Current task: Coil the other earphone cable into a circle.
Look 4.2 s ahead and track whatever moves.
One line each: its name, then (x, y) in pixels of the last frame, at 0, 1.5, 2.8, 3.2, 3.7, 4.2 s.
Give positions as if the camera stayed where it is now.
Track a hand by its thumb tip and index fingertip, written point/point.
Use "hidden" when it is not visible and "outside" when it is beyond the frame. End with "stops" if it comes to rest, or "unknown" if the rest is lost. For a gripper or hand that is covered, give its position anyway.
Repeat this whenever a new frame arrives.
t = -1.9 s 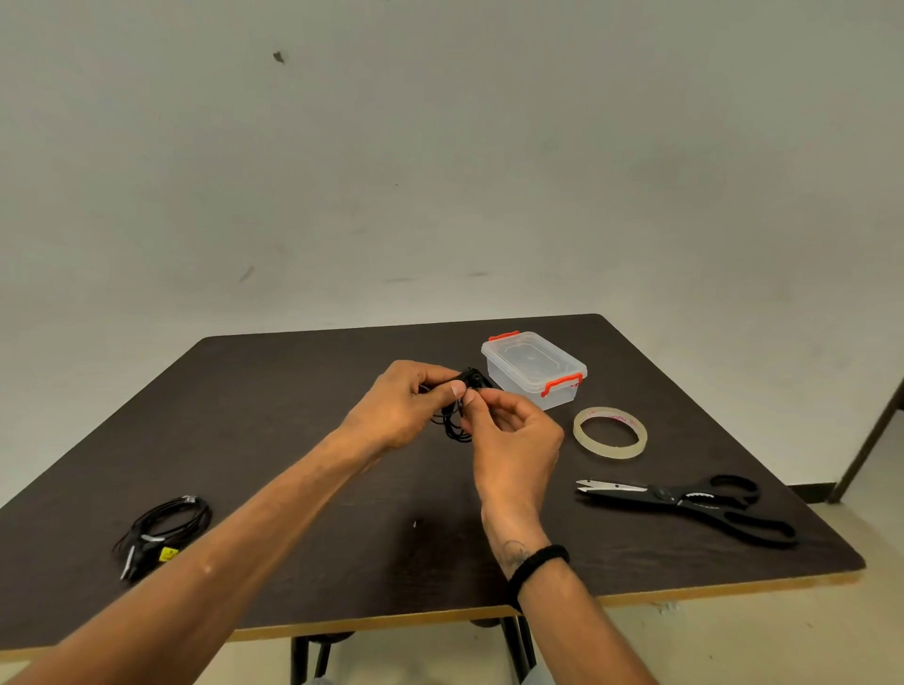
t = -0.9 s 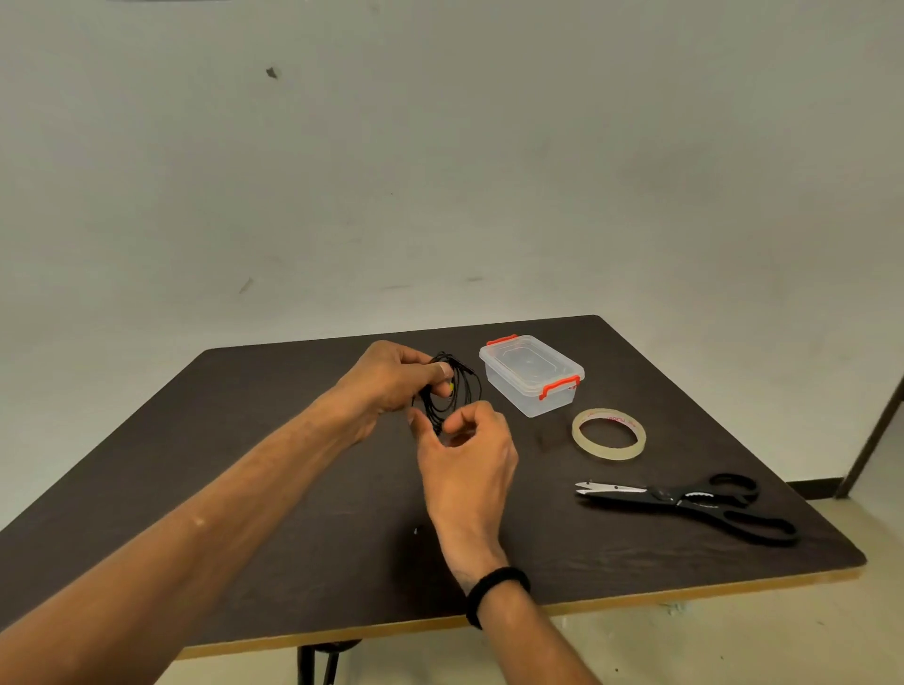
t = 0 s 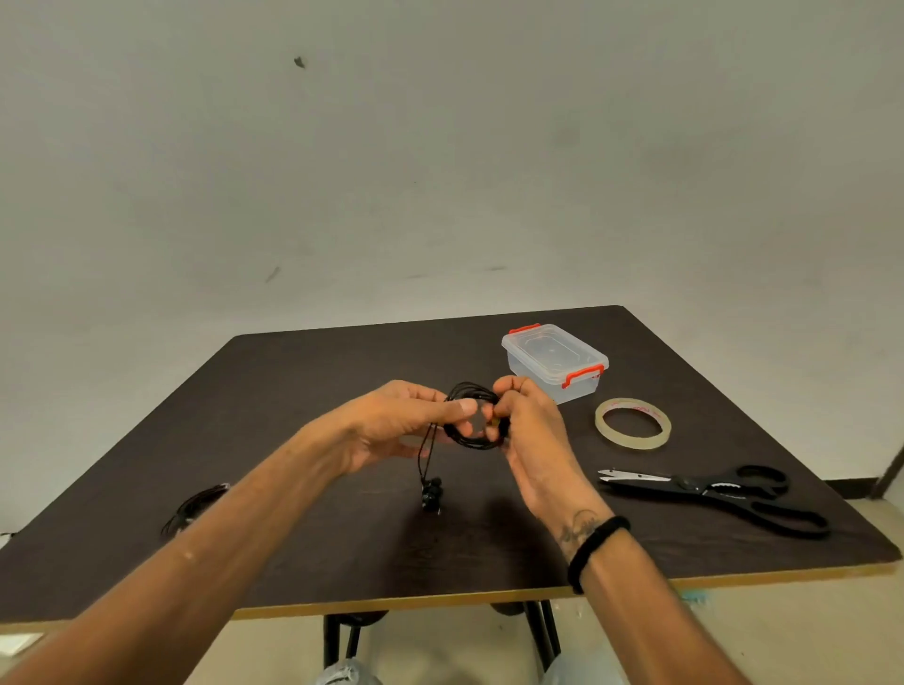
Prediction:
black earphone cable with yellow tag: (475, 417) (460, 341) (456, 381) (456, 392) (452, 424) (431, 426)
left hand: (478, 409)/(469, 429) (453, 278)/(439, 326) (462, 316)/(428, 367) (455, 333)/(428, 384) (444, 383)/(440, 416) (423, 378)/(413, 422)
right hand: (500, 415)/(491, 394) (438, 424)/(453, 413) (454, 401)/(464, 385) (449, 403)/(487, 402) (463, 426)/(459, 409) (440, 414)/(441, 407)

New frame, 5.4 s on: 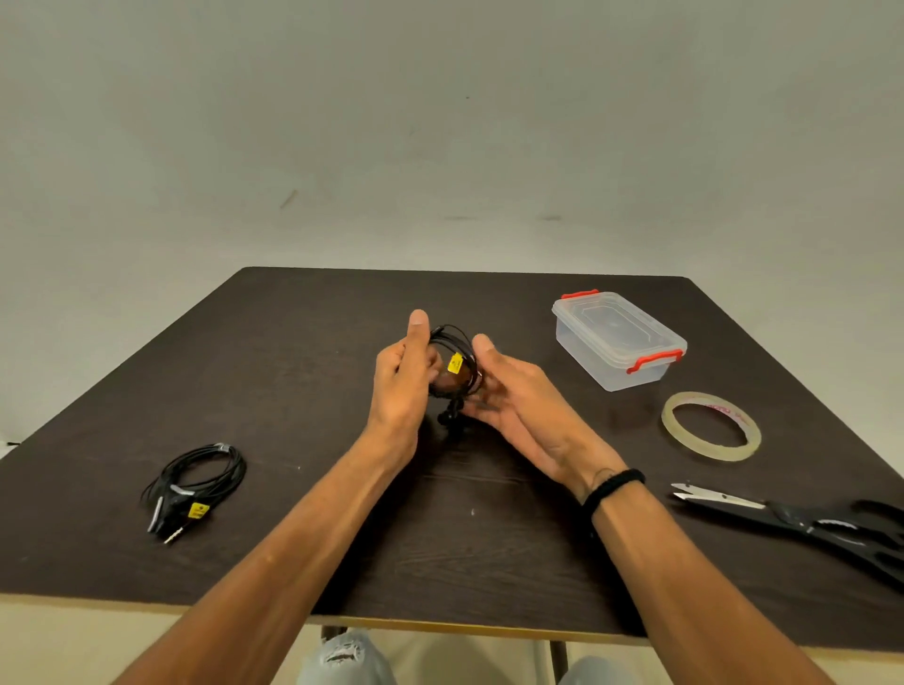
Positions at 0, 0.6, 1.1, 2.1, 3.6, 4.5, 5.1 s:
black earphone cable with yellow tag: (452, 367) (429, 344) (503, 355) (603, 386) (571, 395) (549, 391) (585, 413)
left hand: (422, 311)/(425, 377) (395, 283)/(403, 357) (486, 286)/(484, 363) (579, 332)/(599, 391) (560, 338)/(575, 343) (530, 308)/(523, 392) (568, 360)/(556, 440)
right hand: (474, 344)/(444, 371) (486, 396)/(482, 394) (489, 373)/(532, 344) (584, 390)/(592, 385) (551, 395)/(553, 391) (551, 417)/(552, 407) (551, 412)/(582, 410)

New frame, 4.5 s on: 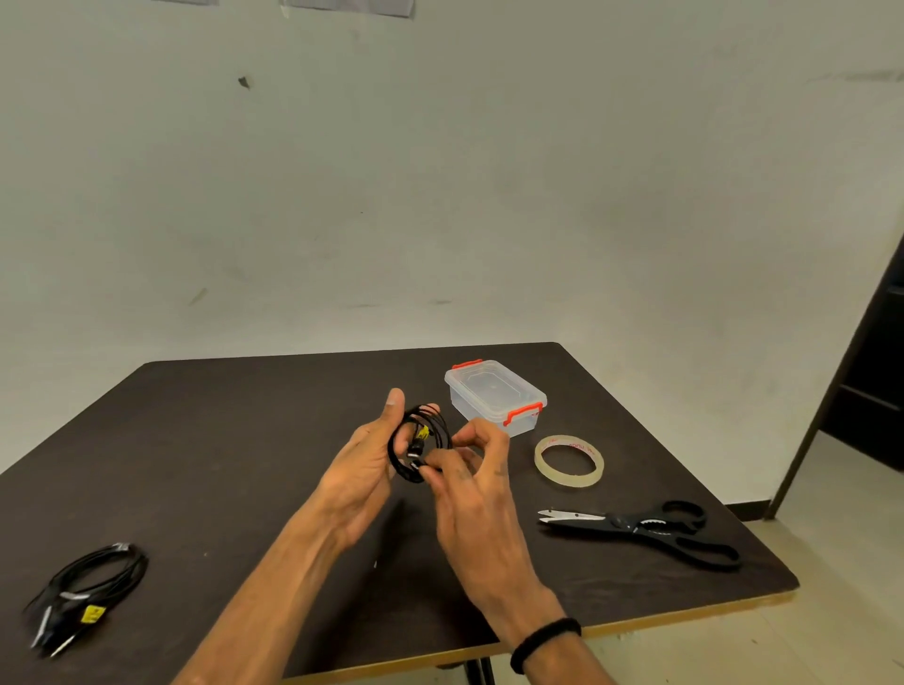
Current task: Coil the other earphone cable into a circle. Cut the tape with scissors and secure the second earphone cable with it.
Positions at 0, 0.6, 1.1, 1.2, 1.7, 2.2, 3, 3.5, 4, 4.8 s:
black earphone cable with yellow tag: (420, 443) (447, 458) (417, 465) (400, 475) (383, 503) (371, 510) stops
roll of clear tape: (569, 460) (569, 460) (569, 460) (569, 460) (569, 460) (569, 460) (580, 460) (585, 466) (600, 474) (594, 477)
black scissors: (638, 528) (638, 528) (638, 528) (638, 528) (638, 528) (638, 528) (638, 528) (638, 528) (638, 528) (670, 503)
left hand: (402, 381)/(403, 448) (434, 418)/(429, 483) (414, 408)/(392, 462) (408, 416)/(387, 473) (416, 466)/(377, 486) (453, 435)/(443, 441) (551, 462)/(545, 458) (535, 465)/(531, 473) (527, 474)/(524, 481) (529, 476)/(532, 473)
right hand: (429, 466)/(430, 458) (433, 463)/(454, 458) (406, 469)/(399, 466) (392, 476)/(394, 480) (360, 520)/(382, 548) (629, 476)/(614, 468) (599, 482)/(593, 475) (614, 491)/(605, 481) (650, 476)/(616, 468) (741, 520)/(689, 488)

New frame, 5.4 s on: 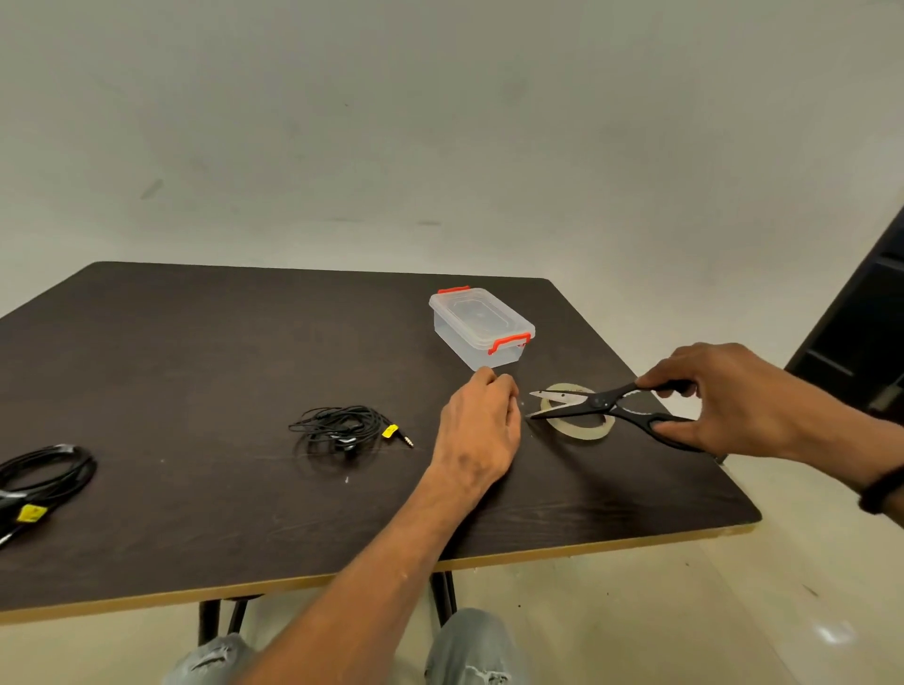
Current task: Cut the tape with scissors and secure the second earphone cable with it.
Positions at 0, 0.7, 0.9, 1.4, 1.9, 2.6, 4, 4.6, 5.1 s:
black earphone cable with yellow tag: (345, 431) (345, 431) (345, 431) (345, 431) (345, 431) (345, 431) (350, 437) (362, 421) (355, 409)
black scissors: (621, 404) (618, 419) (616, 420) (610, 443) (590, 456) (601, 467) stops
small piece of clear tape: (527, 401) (526, 404) (524, 404) (504, 395) (464, 373) (415, 406) (396, 362) (371, 372) (364, 378)
left hand: (514, 395)/(515, 393) (513, 398)/(513, 397) (512, 398)/(512, 398) (490, 389)/(496, 393) (454, 385)/(469, 365) (406, 419)/(420, 390) (352, 420)/(324, 407) (355, 403)/(353, 399) (352, 384)/(351, 365)
right hand: (653, 427)/(635, 384) (643, 434)/(630, 404) (640, 436)/(629, 408) (637, 467)/(628, 445) (612, 454)/(603, 466) (424, 414)/(439, 390) (400, 354)/(420, 344) (381, 371)/(378, 340) (375, 381)/(359, 354)

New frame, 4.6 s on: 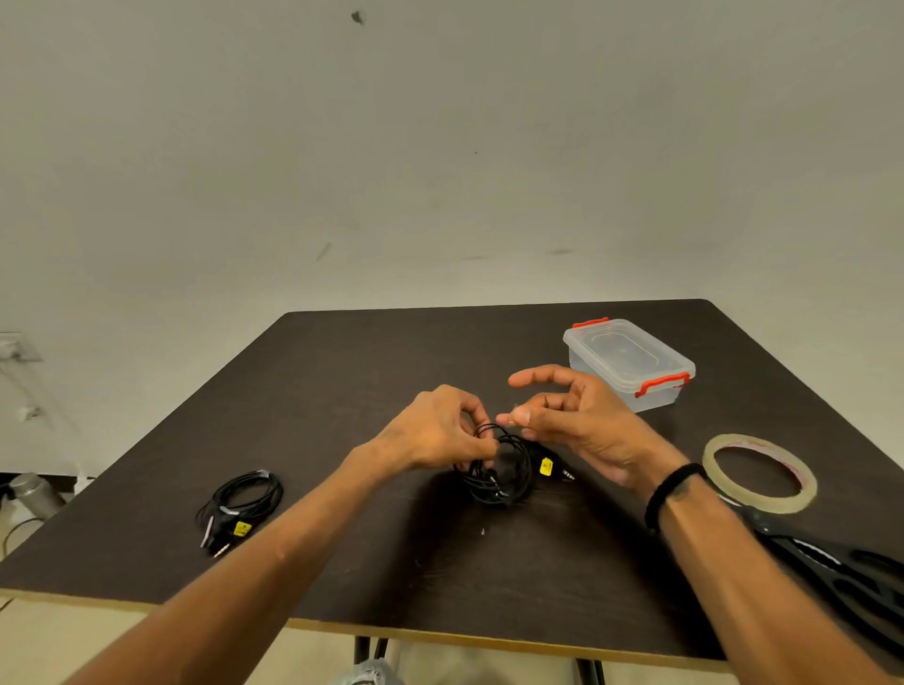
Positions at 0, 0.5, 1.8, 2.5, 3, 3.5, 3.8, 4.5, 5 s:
black earphone cable with yellow tag: (497, 466) (492, 454) (473, 399) (498, 423) (505, 426) (519, 436) (524, 433) (515, 455) (513, 453)
small piece of clear tape: (506, 418) (499, 425) (534, 387) (520, 384) (526, 383) (542, 390) (548, 385) (539, 414) (530, 419)
left hand: (491, 448)/(489, 444) (487, 429)/(485, 409) (477, 356)/(487, 371) (504, 377)/(512, 392) (510, 375)/(520, 391) (521, 386)/(535, 374) (524, 390)/(542, 406) (523, 407)/(523, 433) (518, 406)/(525, 432)
right hand: (516, 419)/(512, 384) (510, 429)/(494, 399) (548, 395)/(551, 364) (532, 383)/(549, 362) (517, 433)/(539, 375) (544, 412)/(557, 380) (548, 410)/(563, 378) (546, 435)/(545, 408) (541, 446)/(539, 426)

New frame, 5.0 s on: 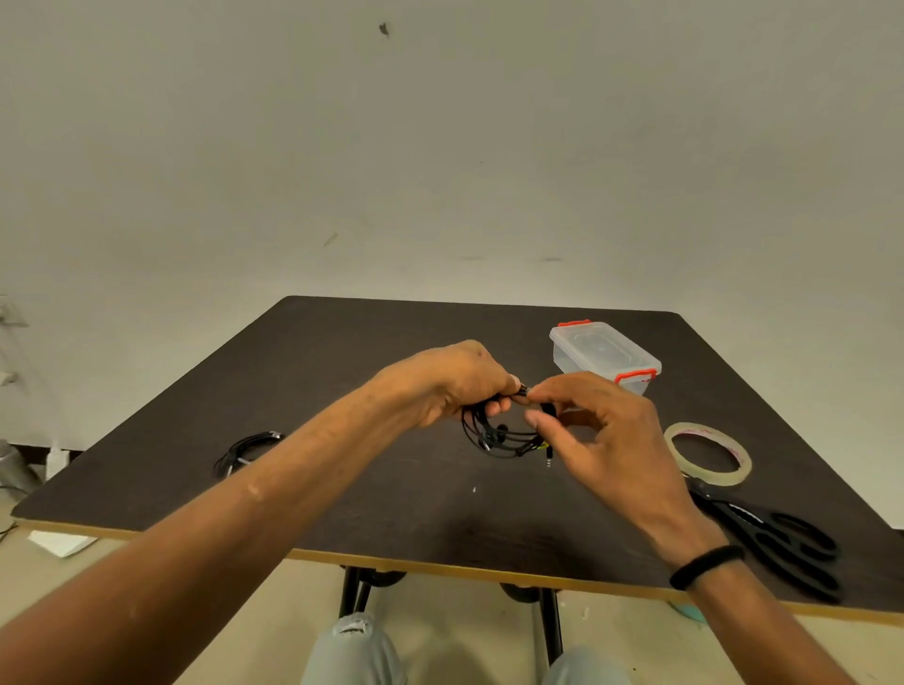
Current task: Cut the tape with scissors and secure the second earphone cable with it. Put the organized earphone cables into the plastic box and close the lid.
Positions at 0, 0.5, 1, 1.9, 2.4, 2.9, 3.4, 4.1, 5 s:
black earphone cable with yellow tag: (504, 424) (511, 428) (522, 432) (463, 414) (359, 426) (355, 420) (368, 414) (332, 424) (314, 403)
small piece of clear tape: (523, 393) (531, 397) (542, 401) (473, 387) (367, 401) (360, 393) (376, 390) hidden hidden
left hand: (513, 383)/(516, 406) (513, 380)/(522, 402) (528, 393)/(533, 375) (459, 387)/(461, 381) (357, 404)/(362, 400) (352, 396)/(357, 394) (361, 385)/(366, 386) (337, 395)/(346, 392) (564, 321)/(555, 312)
right hand: (532, 413)/(530, 397) (526, 412)/(533, 393) (541, 407)/(549, 399) (479, 392)/(491, 398) (361, 431)/(378, 418) (367, 396)/(374, 401) (385, 396)/(397, 392) (401, 392)/(420, 403) (644, 346)/(661, 368)

